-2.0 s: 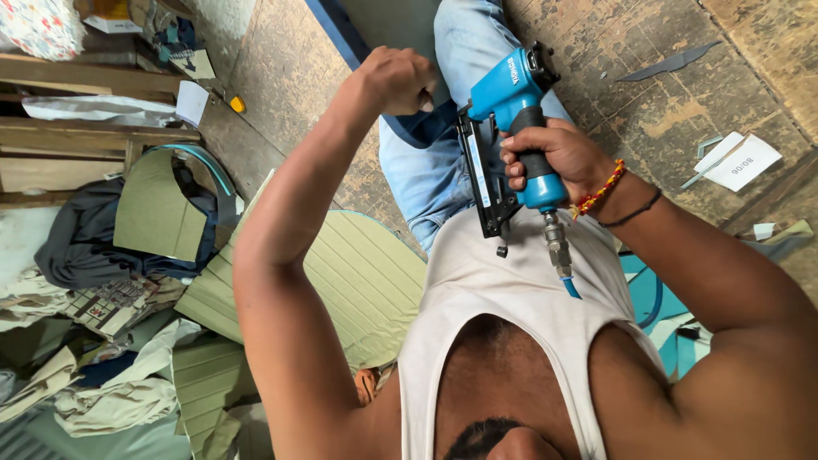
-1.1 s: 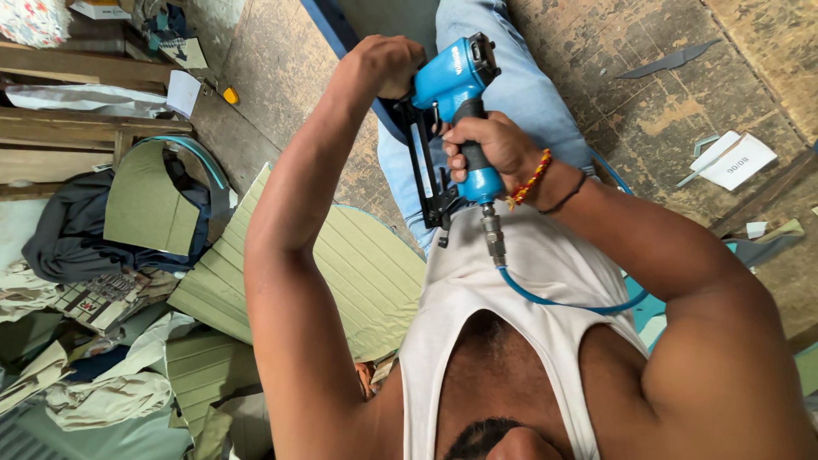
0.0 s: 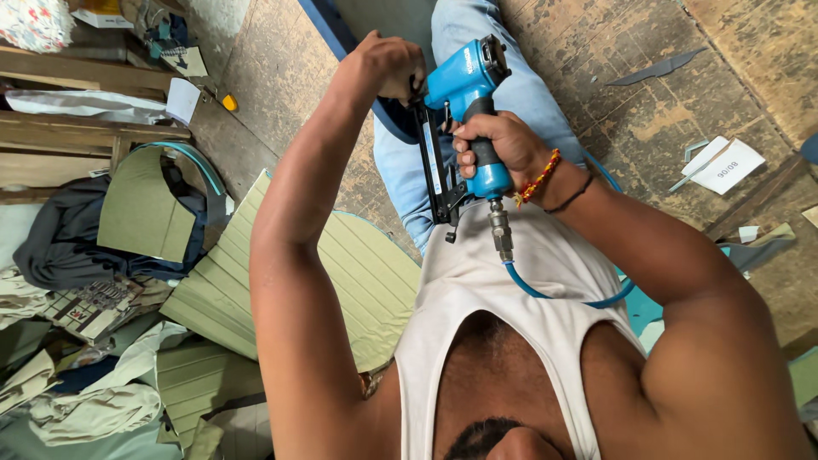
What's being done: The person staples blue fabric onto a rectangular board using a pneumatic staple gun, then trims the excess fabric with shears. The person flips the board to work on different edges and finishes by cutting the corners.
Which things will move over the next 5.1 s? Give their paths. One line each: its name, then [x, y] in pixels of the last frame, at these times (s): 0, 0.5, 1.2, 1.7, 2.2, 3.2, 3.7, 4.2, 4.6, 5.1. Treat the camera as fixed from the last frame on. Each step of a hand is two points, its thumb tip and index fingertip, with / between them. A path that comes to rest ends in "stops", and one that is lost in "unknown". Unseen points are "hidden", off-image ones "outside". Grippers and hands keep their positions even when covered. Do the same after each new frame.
blue pneumatic staple gun with air hose: [467, 112] [485, 103] [510, 112] [504, 114] [486, 120] [466, 125] [458, 118] [489, 113] [474, 120] [459, 123]
rectangular board covered in blue fabric: [381, 22] [382, 23] [378, 23] [378, 21] [381, 27] [377, 45] [375, 40] [382, 30] [377, 40] [379, 44]
left hand: [407, 105]/[418, 79] [405, 104]/[412, 86] [423, 118]/[423, 104] [425, 126]/[420, 106] [419, 110]/[413, 94] [399, 116]/[392, 111] [393, 110]/[389, 106] [409, 117]/[403, 101] [407, 112]/[401, 101] [394, 106]/[396, 98]
right hand: [462, 132]/[453, 129] [479, 118]/[474, 117] [500, 122]/[502, 123] [494, 127]/[496, 127] [479, 139]/[478, 136] [464, 146]/[452, 140] [455, 140]/[452, 139] [486, 136]/[477, 132] [471, 144]/[459, 140] [456, 147]/[448, 143]

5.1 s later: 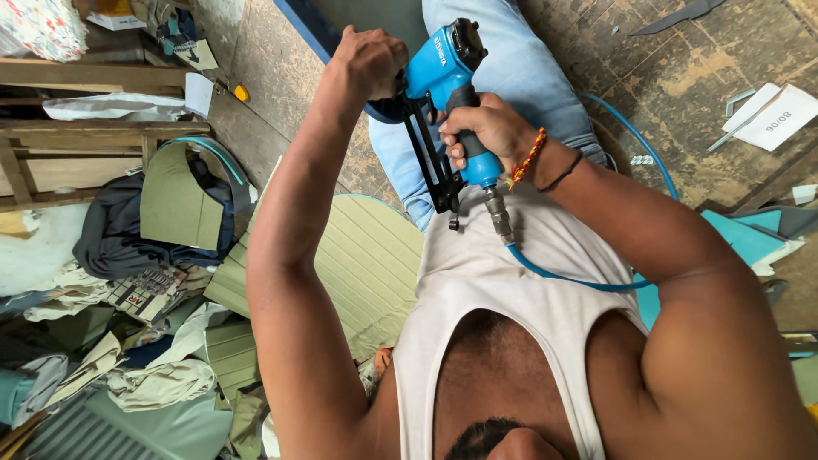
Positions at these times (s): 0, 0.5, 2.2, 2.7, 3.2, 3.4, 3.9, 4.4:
blue pneumatic staple gun with air hose: [449, 100] [500, 71] [712, 29] [497, 75] [473, 87] [481, 79] outside [659, 114]
rectangular board covered in blue fabric: [364, 18] [364, 19] hidden hidden hidden [413, 64] [387, 55] [371, 2]
left hand: [387, 85]/[389, 76] [402, 98]/[396, 77] [389, 369]/[425, 357] unknown
right hand: [447, 128]/[439, 123] [492, 92]/[494, 91] [696, 57]/[713, 39] [506, 84]/[486, 93] [474, 108]/[460, 110] [486, 95]/[473, 101] [700, 21]/[715, 10] [643, 145]/[666, 119]

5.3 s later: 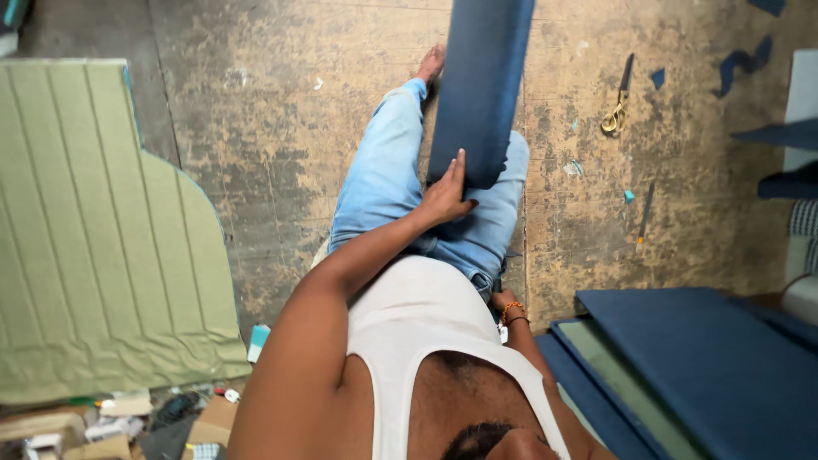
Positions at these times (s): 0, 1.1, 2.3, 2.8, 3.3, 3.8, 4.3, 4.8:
blue pneumatic staple gun with air hose: [496, 286] hidden [535, 239] [535, 96] [505, 58] [581, 107] [558, 160] [548, 159]
rectangular board covered in blue fabric: [483, 83] [428, 72] [362, 3] [355, 13] [377, 20] [431, 44] [443, 94] [438, 105]
left hand: [479, 201]/[459, 141] [383, 165]/[353, 119] outside outside [177, 14]/[193, 6] [211, 21]/[231, 11] [247, 38]/[269, 35] [497, 213]/[500, 192]
right hand: [484, 292]/[486, 293] [459, 288]/[466, 292] [518, 244]/[533, 240] [513, 113]/[518, 119] [474, 67]/[492, 94] [534, 116]/[551, 147] [513, 151]/[522, 182] [507, 151]/[517, 180]

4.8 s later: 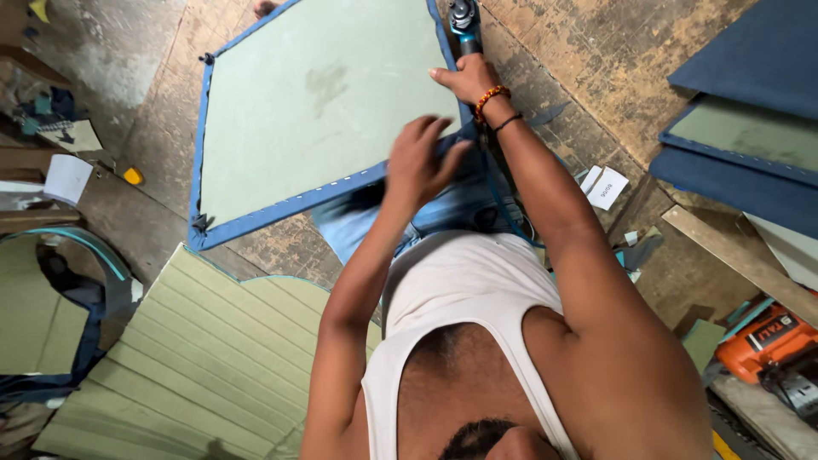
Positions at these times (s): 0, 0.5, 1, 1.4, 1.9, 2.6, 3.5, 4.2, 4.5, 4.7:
blue pneumatic staple gun with air hose: [467, 31] [460, 37] [460, 42] [467, 48] [467, 55] [517, 137] [501, 132] [529, 123] [510, 125] [504, 126]
rectangular board covered in blue fabric: [326, 100] [341, 95] [351, 93] [348, 88] [330, 99] [305, 146] [302, 146] [303, 151] stops
left hand: [450, 149]/[436, 128] [464, 144]/[452, 127] [464, 139]/[455, 128] [457, 127]/[434, 119] [459, 132]/[426, 131] [465, 135]/[439, 132] [461, 132]/[444, 128] [468, 131]/[464, 133] stops
right hand: [421, 68]/[458, 80] [419, 70]/[453, 88] [418, 70]/[446, 82] [420, 66]/[448, 69] [428, 71]/[455, 82] [528, 175]/[532, 164] [524, 167]/[529, 154] [541, 162]/[549, 153] [531, 160]/[536, 148] [524, 158]/[527, 147]

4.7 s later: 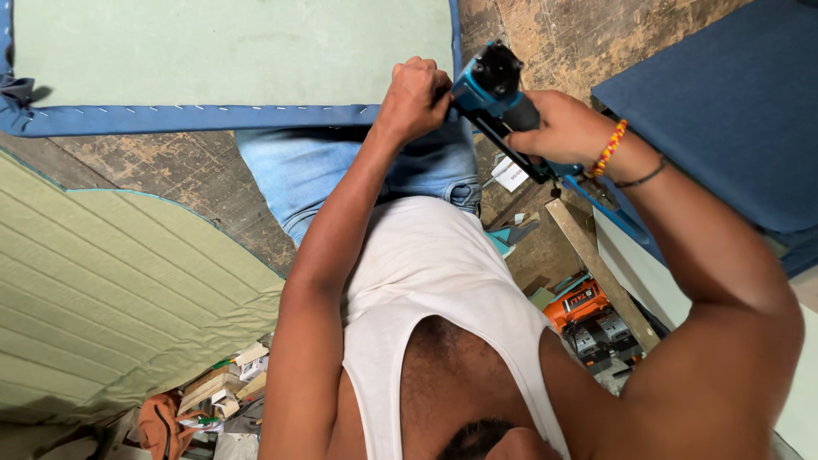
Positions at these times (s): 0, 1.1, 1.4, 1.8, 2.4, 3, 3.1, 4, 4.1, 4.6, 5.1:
blue pneumatic staple gun with air hose: [501, 102] outside outside outside outside [493, 85] [500, 124] [484, 182] [482, 172] [475, 173] [470, 182]
rectangular board covered in blue fabric: [230, 42] outside outside outside outside outside outside [238, 3] [241, 8] [244, 18] [241, 21]
left hand: [453, 92]/[447, 91] [391, 82]/[397, 50] [282, 70]/[280, 43] [230, 126]/[236, 118] [253, 243]/[252, 228] [235, 228]/[227, 224] [232, 222]/[224, 221] [237, 211]/[211, 216] stops
right hand: [511, 145]/[515, 133] [493, 17]/outside outside outside outside [498, 108]/[513, 94] [504, 141]/[513, 134] [482, 191]/[491, 198] [483, 190]/[491, 194] [478, 211]/[476, 210] [457, 252]/[455, 244]

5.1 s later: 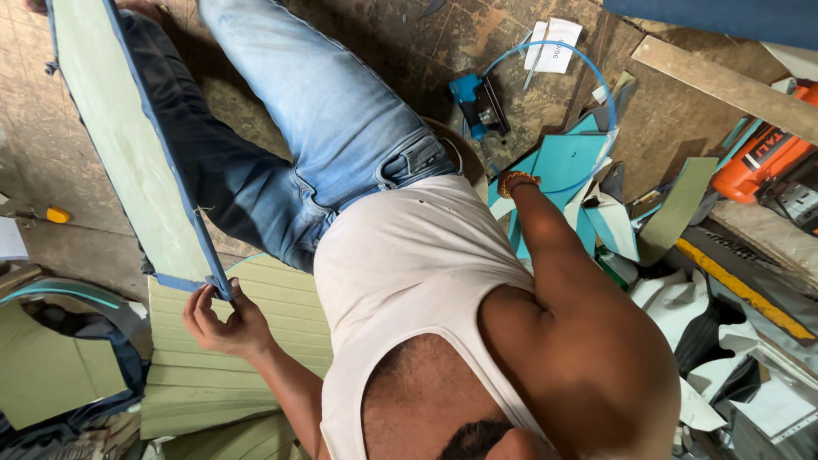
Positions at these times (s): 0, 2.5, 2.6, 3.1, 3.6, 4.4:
rectangular board covered in blue fabric: [128, 141] outside outside [61, 225] [63, 221] [41, 199]
brass-handled shears: hidden hidden outside outside outside [343, 64]
left hand: [232, 276]/[213, 288] outside [60, 282]/[44, 288] [217, 246]/[176, 238] [202, 208]/[201, 204] [185, 217]/[182, 214]

